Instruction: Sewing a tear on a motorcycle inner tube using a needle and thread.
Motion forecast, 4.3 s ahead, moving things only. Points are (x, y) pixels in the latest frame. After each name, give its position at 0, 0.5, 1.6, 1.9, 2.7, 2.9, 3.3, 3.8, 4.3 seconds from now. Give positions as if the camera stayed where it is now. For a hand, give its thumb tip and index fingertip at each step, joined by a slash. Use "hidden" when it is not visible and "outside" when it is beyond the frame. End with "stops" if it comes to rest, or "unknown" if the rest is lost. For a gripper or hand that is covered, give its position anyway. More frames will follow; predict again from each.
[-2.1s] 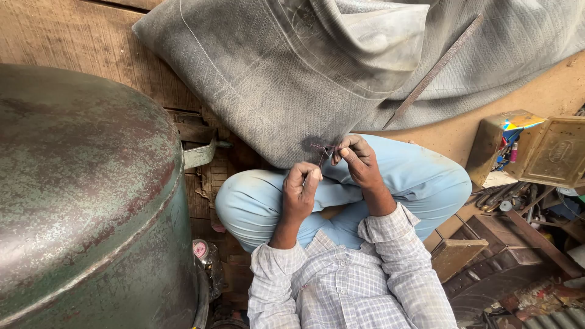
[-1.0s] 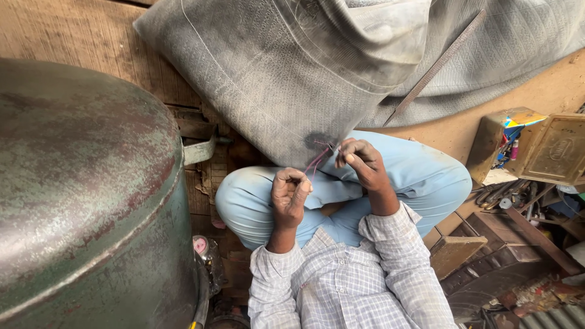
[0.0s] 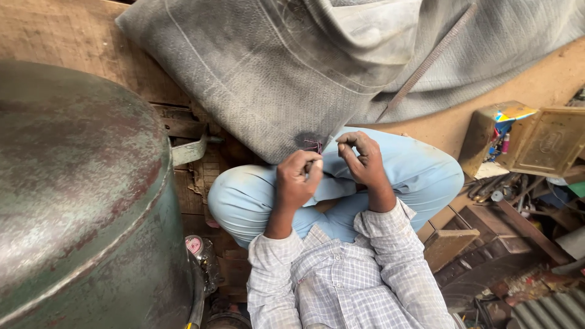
gray rubber inner tube: (309, 64) (309, 64) (322, 66) (322, 69) (327, 64) (328, 65) (335, 57) (327, 61) (323, 64)
needle with pink thread: (332, 140) (332, 130) (331, 149) (332, 150) (334, 147) (335, 144) (341, 139) (334, 139) (326, 202)
left hand: (319, 160)/(319, 159) (332, 163)/(331, 148) (279, 155)/(283, 138) (278, 158)/(284, 139) (289, 160)/(287, 136) (311, 164)/(299, 135) (311, 150)/(307, 139) (308, 152)/(293, 129) (313, 156)/(301, 140)
right hand: (342, 145)/(341, 142) (329, 148)/(330, 139) (340, 148)/(340, 146) (339, 148)/(339, 147) (340, 147)/(342, 146) (340, 141)/(344, 141) (346, 124)/(349, 123) (338, 123)/(341, 121) (341, 200)/(344, 193)

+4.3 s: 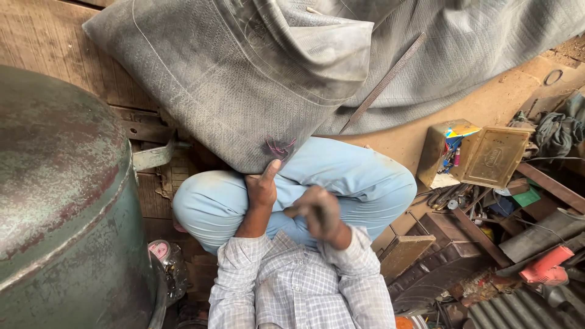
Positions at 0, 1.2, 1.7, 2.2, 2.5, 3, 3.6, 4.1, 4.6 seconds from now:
needle with pink thread: (287, 208) (194, 322) (251, 219) (283, 158) (286, 152) (291, 157) (289, 160) (287, 157) (277, 163)
left hand: (278, 163)/(266, 147) (283, 156)/(269, 146) (249, 162)/(255, 152) (252, 179)/(238, 177) (275, 161)/(265, 150) (263, 162)/(261, 151) (263, 158)/(272, 155) (267, 156)/(269, 149) (262, 162)/(266, 158)
right hand: (302, 206)/(304, 200) (208, 314)/(198, 316) (269, 222)/(261, 226) (292, 161)/(292, 156) (295, 156)/(295, 151) (298, 165)/(295, 162) (296, 164)/(292, 163) (291, 161)/(290, 156) (283, 167)/(283, 163)

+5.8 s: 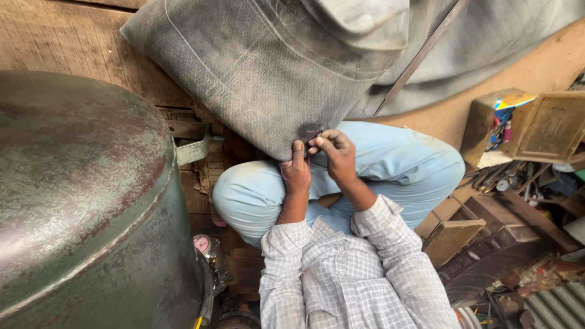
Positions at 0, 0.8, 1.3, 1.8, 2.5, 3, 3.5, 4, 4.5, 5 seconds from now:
needle with pink thread: (314, 138) (355, 273) (355, 141) (316, 142) (324, 138) (324, 137) (347, 138) (320, 142) (328, 143) (312, 141)
left hand: (298, 143)/(302, 138) (296, 143)/(288, 132) (302, 150)/(300, 140) (304, 147)/(304, 139) (299, 146)/(299, 138) (296, 144)/(299, 135) (291, 150)/(288, 138) (294, 145)/(296, 135) (281, 184)/(266, 143) (286, 166)/(281, 136)
right hand: (320, 140)/(320, 137) (380, 302)/(370, 297) (364, 143)/(361, 137) (318, 145)/(323, 144) (320, 141)/(325, 143) (328, 141)/(329, 140) (351, 143)/(349, 134) (322, 147)/(326, 145) (334, 145)/(334, 142) (313, 142)/(315, 144)

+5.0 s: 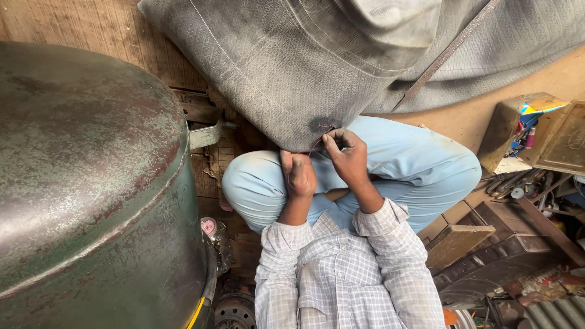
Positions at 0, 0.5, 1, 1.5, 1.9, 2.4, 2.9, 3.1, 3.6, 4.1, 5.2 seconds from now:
needle with pink thread: (324, 135) (329, 134) (325, 136) (329, 134) (343, 128) (330, 123) (337, 134) (335, 133) (356, 116) (432, 111) (507, 121)
left hand: (295, 160)/(292, 128) (321, 143)/(319, 136) (312, 137)/(314, 131) (312, 138)/(313, 129) (314, 139)/(312, 127) (317, 138)/(315, 127) (316, 137)/(315, 128) (316, 137)/(315, 127) (313, 140)/(309, 126) (305, 150)/(307, 132) (320, 145)/(308, 128)
right hand: (325, 136)/(327, 138) (331, 138)/(330, 137) (325, 139)/(328, 142) (329, 135)/(332, 139) (346, 130)/(345, 130) (333, 120)/(341, 123) (334, 121)/(339, 125) (331, 124)/(338, 124) (367, 114)/(367, 114) (448, 109)/(439, 116) (546, 120)/(541, 119)

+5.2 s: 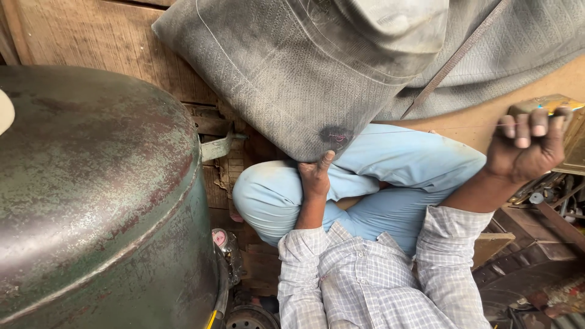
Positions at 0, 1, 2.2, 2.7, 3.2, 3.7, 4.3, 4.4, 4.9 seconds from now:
needle with pink thread: (521, 123) (535, 85) (351, 140) (348, 145) (345, 140) stops
left hand: (332, 153)/(320, 136) (319, 147)/(315, 135) (322, 147)/(321, 138) (321, 149)/(320, 139) (336, 151)/(324, 136) (337, 149)/(322, 135) (336, 146)/(325, 135) stops
right hand: (562, 121)/(556, 120) outside/(578, 72) (357, 145)/(357, 140) (356, 149)/(356, 145) (351, 142)/(350, 138) stops

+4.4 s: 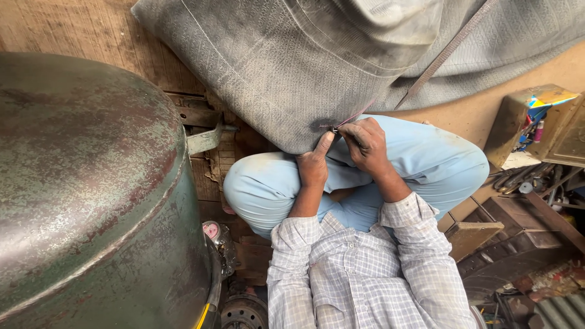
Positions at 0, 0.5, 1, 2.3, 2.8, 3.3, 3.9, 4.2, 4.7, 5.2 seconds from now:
needle with pink thread: (335, 131) (337, 130) (333, 132) (332, 131) (334, 138) (284, 202) (361, 151) (348, 127) (354, 132) (351, 119)
left hand: (332, 136)/(321, 125) (333, 134)/(323, 124) (334, 135)/(325, 127) (328, 145)/(329, 135) (331, 144)/(333, 138) (328, 152)/(329, 147) (321, 145)/(322, 137) (316, 145)/(317, 129) (321, 141)/(323, 127) (319, 141)/(315, 125)
right hand: (342, 132)/(341, 129) (344, 132)/(343, 129) (342, 133)/(344, 130) (333, 149)/(328, 135) (339, 143)/(339, 139) (287, 220)/(276, 206) (366, 151)/(364, 143) (357, 128)/(354, 125) (353, 139)/(359, 137) (354, 114)/(363, 119)

